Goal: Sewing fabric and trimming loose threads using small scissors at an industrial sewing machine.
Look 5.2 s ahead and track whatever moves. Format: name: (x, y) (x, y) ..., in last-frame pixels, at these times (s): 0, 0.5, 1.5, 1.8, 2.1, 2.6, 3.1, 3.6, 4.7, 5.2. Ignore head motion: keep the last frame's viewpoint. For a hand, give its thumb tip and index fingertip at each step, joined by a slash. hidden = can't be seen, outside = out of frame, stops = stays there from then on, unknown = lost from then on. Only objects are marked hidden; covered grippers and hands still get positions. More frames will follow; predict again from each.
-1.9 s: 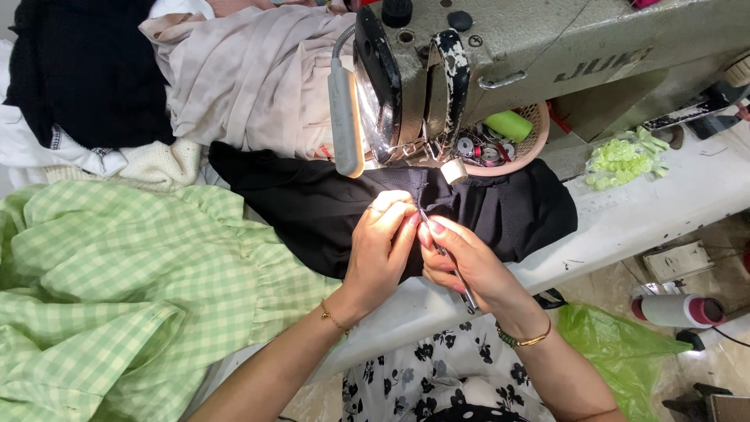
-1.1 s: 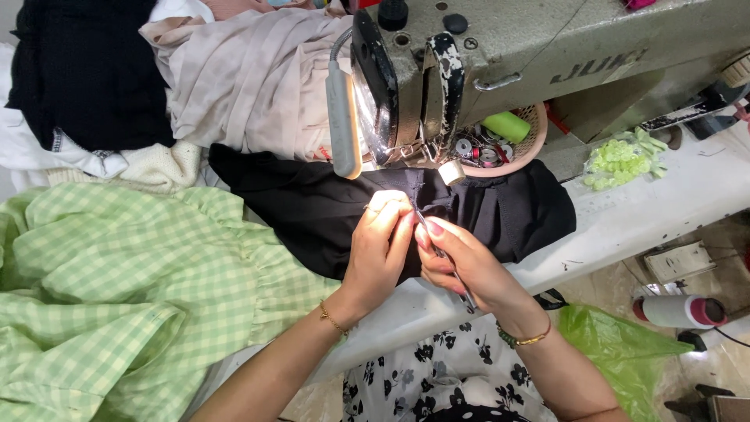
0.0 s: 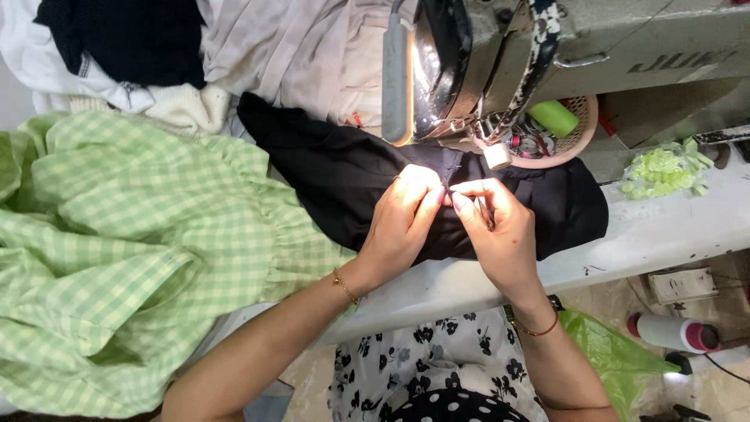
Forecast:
black garment: (410, 188) (413, 186) (411, 182) (413, 182) (412, 180) (413, 180) (414, 183) (415, 182) (421, 201) (421, 201)
small metal thread scissors: (486, 215) (484, 209) (481, 244) (482, 239) (479, 239) (475, 238) (479, 239) (479, 238) hidden (526, 296)
left hand: (438, 194)/(436, 197) (440, 200)/(435, 196) (436, 194)/(435, 190) (438, 194)/(435, 192) (437, 193)/(434, 190) (435, 192)/(433, 191) (435, 191)/(433, 191) (437, 192)/(435, 192) (502, 333)/(509, 337) (439, 339)/(443, 341)
right hand: (458, 199)/(458, 195) (457, 194)/(458, 195) (467, 212)/(459, 236) (465, 205)/(463, 232) (461, 203)/(460, 230) (456, 203)/(456, 229) (458, 201)/(462, 229) (460, 201)/(462, 229) (492, 319)/(481, 289) (536, 295)/(528, 298)

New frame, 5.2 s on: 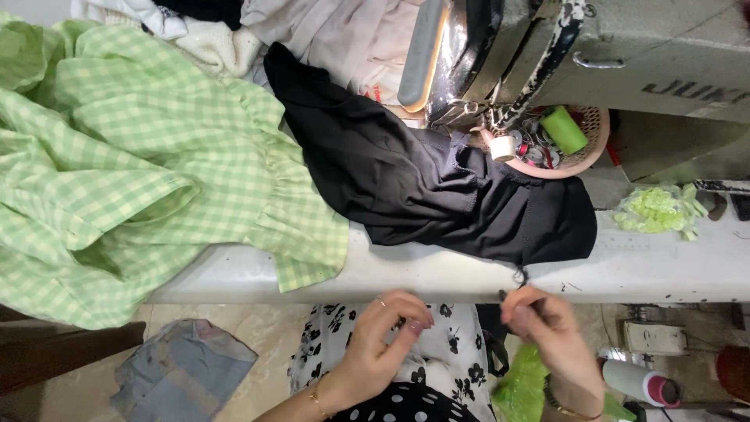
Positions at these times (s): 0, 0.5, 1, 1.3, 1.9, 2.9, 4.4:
black garment: (422, 188) (422, 188) (433, 190) (441, 184) (435, 184) (437, 180) (435, 185)
small metal thread scissors: (511, 307) (644, 220) (480, 215) (447, 230) (457, 236) (521, 232) (521, 208)
left hand: (418, 322)/(421, 325) (416, 332)/(415, 320) (430, 215)/(420, 205) (439, 173)/(421, 175) (393, 144)/(395, 147) (397, 148)/(395, 126) (453, 211)/(450, 189)
right hand: (520, 308)/(512, 310) (613, 218)/(630, 189) (466, 202)/(477, 180) (438, 221)/(440, 208) (449, 220)/(462, 223) (496, 209)/(499, 197) (499, 184)/(503, 180)

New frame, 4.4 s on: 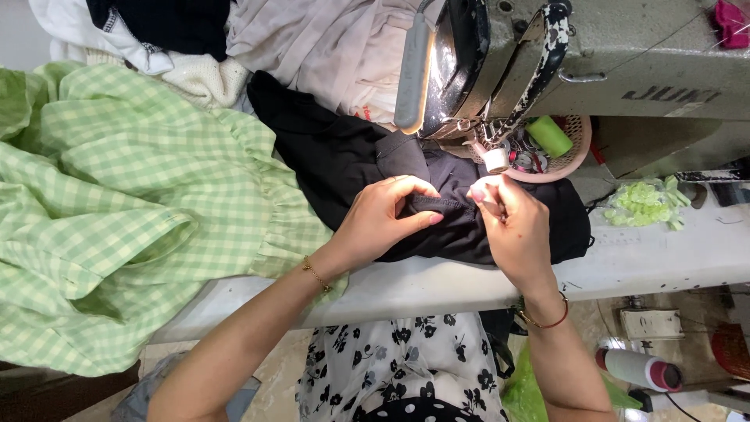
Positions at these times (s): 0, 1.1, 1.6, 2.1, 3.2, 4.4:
small metal thread scissors: (500, 211) (477, 217) (453, 219) (478, 218) (504, 216) (508, 235)
left hand: (436, 219)/(431, 197) (436, 220)/(432, 198) (433, 221)/(425, 171) (438, 220)/(427, 171) (439, 220)/(430, 178) (436, 206)/(432, 203)
right hand: (478, 189)/(481, 185) (464, 215)/(459, 197) (442, 213)/(432, 189) (471, 212)/(455, 187) (489, 206)/(488, 190) (479, 217)/(483, 203)

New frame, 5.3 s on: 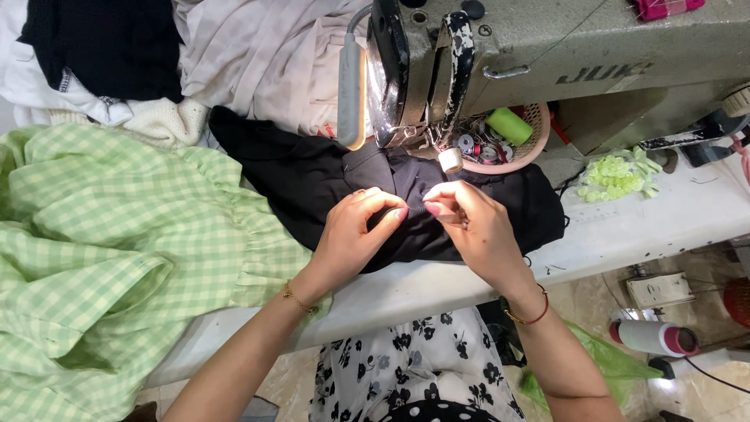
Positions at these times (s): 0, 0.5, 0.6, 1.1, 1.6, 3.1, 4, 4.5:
small metal thread scissors: (457, 217) (464, 212) (459, 216) (476, 208) (422, 212) (462, 198) (423, 203) (431, 211)
left hand: (400, 214)/(399, 210) (400, 213)/(398, 210) (400, 215)/(398, 211) (406, 222)/(399, 203) (411, 231)/(395, 182) (376, 193)/(385, 188) (386, 204)/(388, 196) (401, 212)/(402, 202)
right hand: (432, 204)/(436, 196) (441, 200)/(450, 201) (431, 206)/(437, 198) (447, 194)/(460, 194) (401, 214)/(404, 201) (436, 189)/(437, 183) (401, 195)/(411, 187) (410, 202)/(417, 197)

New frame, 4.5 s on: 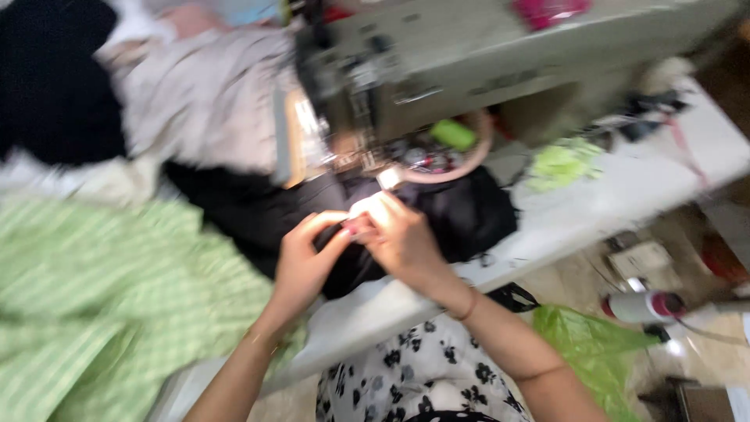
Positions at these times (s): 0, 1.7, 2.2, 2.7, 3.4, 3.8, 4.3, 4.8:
black garment: (342, 223) (359, 211) (352, 212) (349, 206) (349, 203) (353, 211) stops
small metal thread scissors: (373, 230) hidden (450, 201) (381, 208) (377, 221) (400, 211) (374, 226) (393, 210)
left hand: (349, 234)/(350, 224) (352, 212)/(350, 206) (347, 202)/(349, 201) (344, 205)/(350, 206) (339, 206)/(346, 205) (338, 203)/(349, 201) (340, 202)/(347, 204) (343, 208)/(344, 203)

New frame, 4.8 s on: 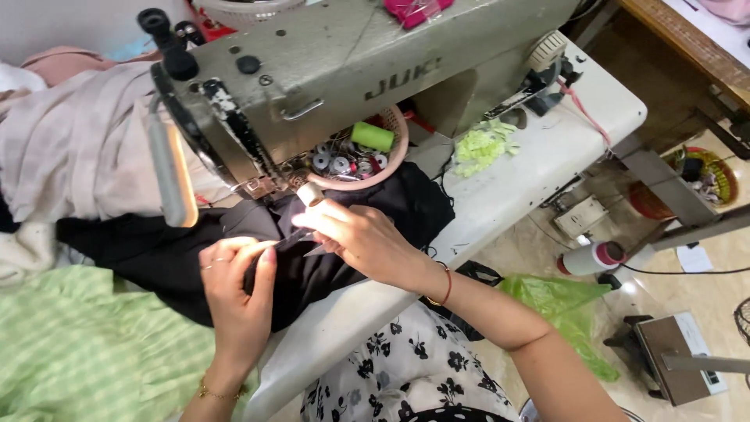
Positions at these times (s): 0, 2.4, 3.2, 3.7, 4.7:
black garment: (281, 252) (292, 235) (285, 233) (283, 232) (294, 241)
small metal thread scissors: (323, 243) hidden hidden hidden (414, 238)
left hand: (269, 253)/(271, 247) (312, 253)/(302, 246) (313, 253)/(305, 244) (306, 252)/(301, 245) (296, 241)/(295, 239)
right hand: (325, 243)/(302, 222) outside (685, 33)/(670, 37) unknown

